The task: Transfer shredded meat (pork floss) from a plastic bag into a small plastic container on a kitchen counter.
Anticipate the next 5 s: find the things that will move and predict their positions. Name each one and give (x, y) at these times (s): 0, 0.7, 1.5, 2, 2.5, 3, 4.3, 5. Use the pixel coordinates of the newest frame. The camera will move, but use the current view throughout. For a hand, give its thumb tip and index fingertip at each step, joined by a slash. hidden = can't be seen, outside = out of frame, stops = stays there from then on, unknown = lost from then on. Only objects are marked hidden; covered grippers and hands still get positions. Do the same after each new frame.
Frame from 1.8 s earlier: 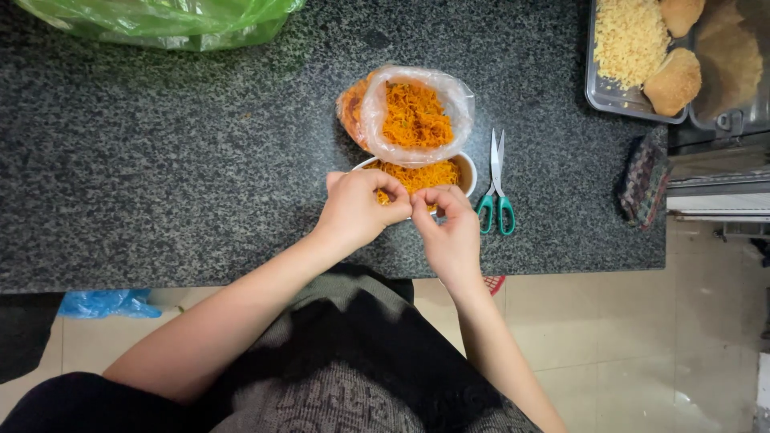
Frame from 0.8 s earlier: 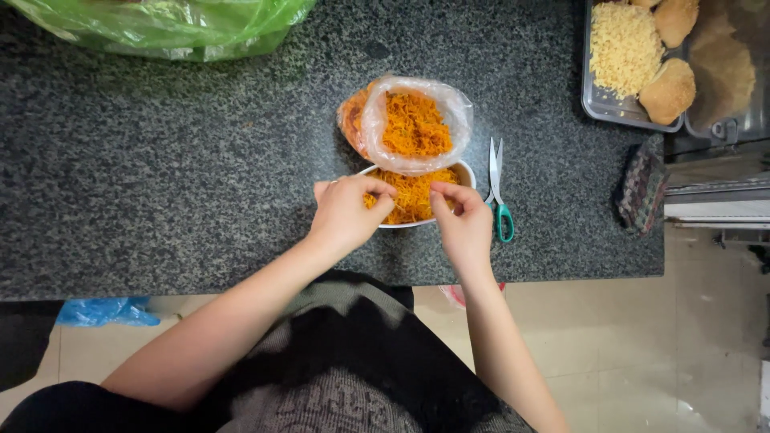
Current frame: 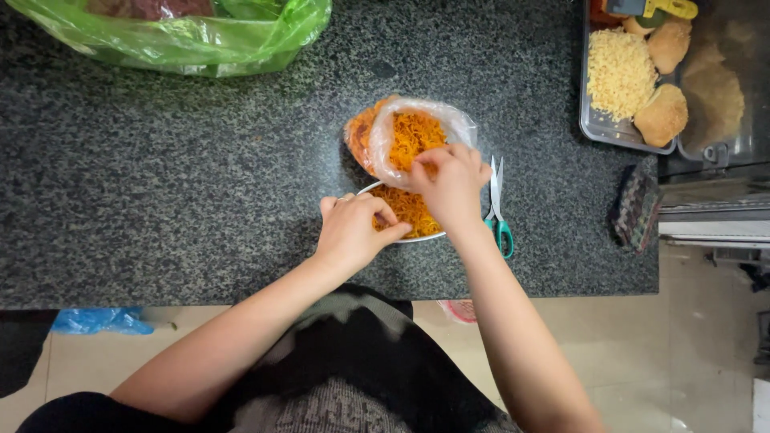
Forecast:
pinch of orange pork floss: (416, 164) (424, 208) (424, 218) (412, 205) (407, 205) (403, 203) hidden hidden
left hand: (405, 229)/(393, 227) (418, 215)/(417, 207) (421, 222)/(416, 219) (412, 214)/(406, 207) (405, 214)/(398, 208) (400, 210)/(393, 204) (392, 227)/(384, 224) (389, 205)/(387, 202)
right hand: (413, 166)/(418, 163) (427, 218)/(425, 215) (426, 221)/(426, 218) (447, 213)/(444, 213) (425, 224)/(422, 200) (426, 222)/(428, 213) (418, 167)/(423, 160) (420, 172)/(425, 170)

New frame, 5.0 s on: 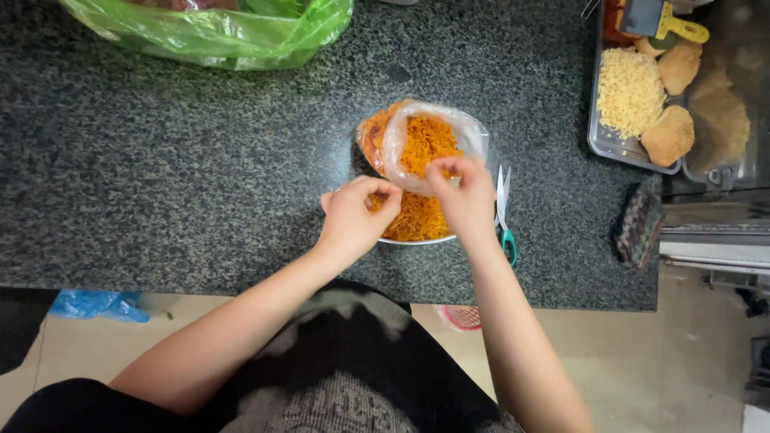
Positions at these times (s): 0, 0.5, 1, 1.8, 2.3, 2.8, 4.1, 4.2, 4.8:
pinch of orange pork floss: (430, 165) (424, 202) (430, 171) (426, 173) (438, 212) (437, 208) hidden hidden hidden
left hand: (398, 201)/(396, 197) (413, 211)/(409, 202) (426, 178)/(421, 176) (423, 183)/(422, 176) (431, 216)/(427, 213) (430, 216)/(425, 211) (412, 214)/(406, 213) (415, 214)/(405, 215) (407, 216)/(396, 208)
right hand: (430, 170)/(434, 168) (429, 212)/(430, 206) (450, 212)/(450, 208) (447, 216)/(449, 212) (441, 215)/(442, 210) (438, 214)/(439, 207) (445, 202)/(452, 196) (444, 188)/(449, 188) (415, 161)/(425, 155)

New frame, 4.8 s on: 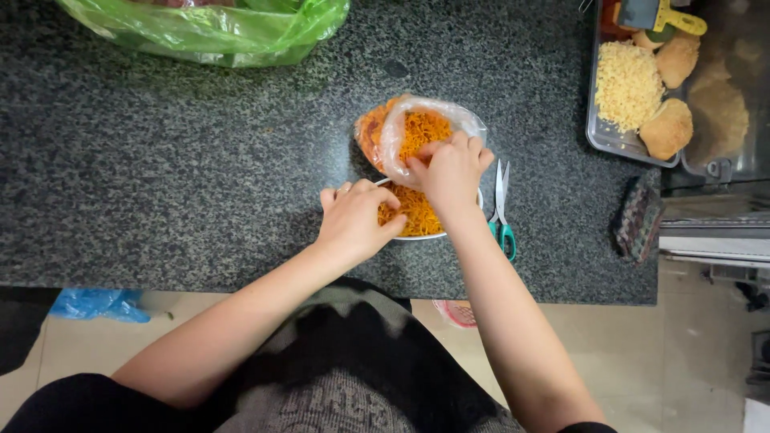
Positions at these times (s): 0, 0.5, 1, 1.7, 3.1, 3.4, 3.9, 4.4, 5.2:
pinch of orange pork floss: (415, 158) (435, 174) (424, 200) (425, 205) (419, 202) (429, 210) (435, 215) (431, 206) (428, 209)
left hand: (405, 219)/(393, 211) (412, 192)/(413, 189) (419, 204)/(414, 202) (419, 212)/(412, 210) (414, 210)/(410, 206) (423, 222)/(419, 211) (425, 224)/(423, 219) (423, 212)/(421, 206) (424, 217)/(418, 214)
right hand: (412, 163)/(423, 157) (435, 175)/(432, 173) (425, 211)/(428, 200) (442, 215)/(446, 211) (453, 217)/(451, 217) (446, 216)/(445, 217) (442, 219)/(441, 219) (445, 216)/(443, 209) (449, 217)/(446, 215)

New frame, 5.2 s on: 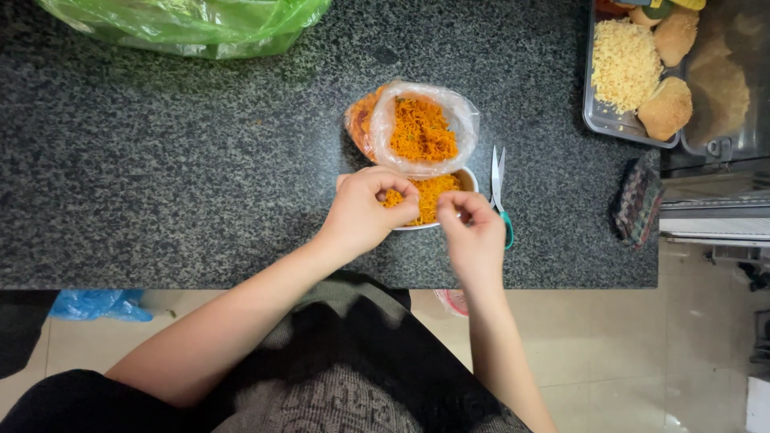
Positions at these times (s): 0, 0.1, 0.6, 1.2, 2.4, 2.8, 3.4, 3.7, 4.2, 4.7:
pinch of orange pork floss: hidden hidden hidden hidden hidden hidden hidden (433, 156) (438, 172) (420, 187)
left hand: (416, 206)/(410, 203) (412, 206)/(407, 201) (418, 201)/(414, 199) (419, 204)/(415, 202) (404, 192)/(399, 194) (401, 194)/(394, 197) (400, 206)/(398, 192) (395, 203)/(392, 194) (410, 196)/(410, 189) (405, 185)/(412, 182)
right hand: (441, 205)/(439, 203) (450, 204)/(448, 204) (423, 205)/(426, 196) (426, 207)/(425, 201) (449, 196)/(445, 198) (441, 194)/(446, 206) (437, 164)/(445, 166) (431, 161)/(442, 160) (438, 177)/(441, 174) (419, 204)/(427, 191)

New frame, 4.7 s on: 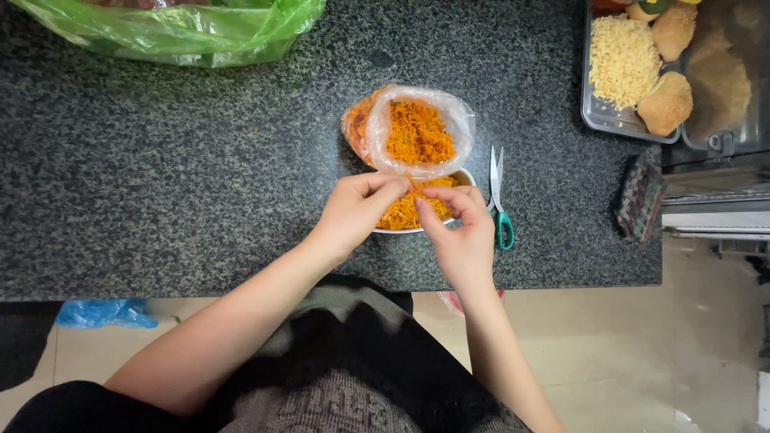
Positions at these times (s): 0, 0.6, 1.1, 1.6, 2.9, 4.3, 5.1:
pinch of orange pork floss: (415, 188) (415, 185) (413, 193) (414, 194) (419, 203) (433, 197) (422, 200)
left hand: (400, 187)/(407, 183) (404, 188)/(402, 182) (402, 200)/(402, 192) (407, 204)/(405, 196) (416, 213)/(411, 207) (410, 214)/(396, 210) (414, 207)/(414, 197)
right hand: (415, 205)/(423, 191) (424, 205)/(425, 194) (418, 204)/(422, 199) (417, 205)/(422, 202) (420, 203)/(418, 202) (433, 198)/(429, 198) (420, 204)/(412, 208)

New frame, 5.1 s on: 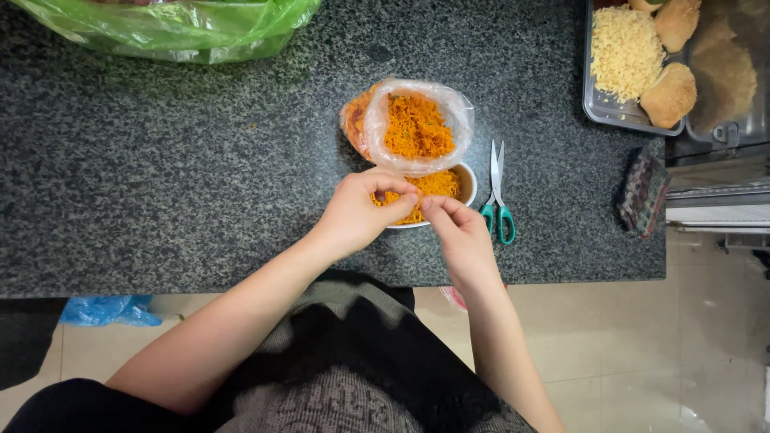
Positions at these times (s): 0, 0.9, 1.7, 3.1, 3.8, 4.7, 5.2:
pinch of orange pork floss: hidden hidden hidden hidden (438, 150) (422, 145) (422, 152)
left hand: (414, 204)/(415, 194) (416, 203)/(412, 197) (406, 196)/(402, 188) (395, 206)/(385, 201) (387, 204)/(382, 202) (416, 159)/(410, 139) (416, 169)/(415, 143)
right hand: (420, 202)/(412, 205) (419, 200)/(421, 200) (435, 194)/(426, 189) (430, 185)/(439, 183) (445, 146)/(448, 148) (425, 153)/(435, 143) (423, 164)/(429, 163)

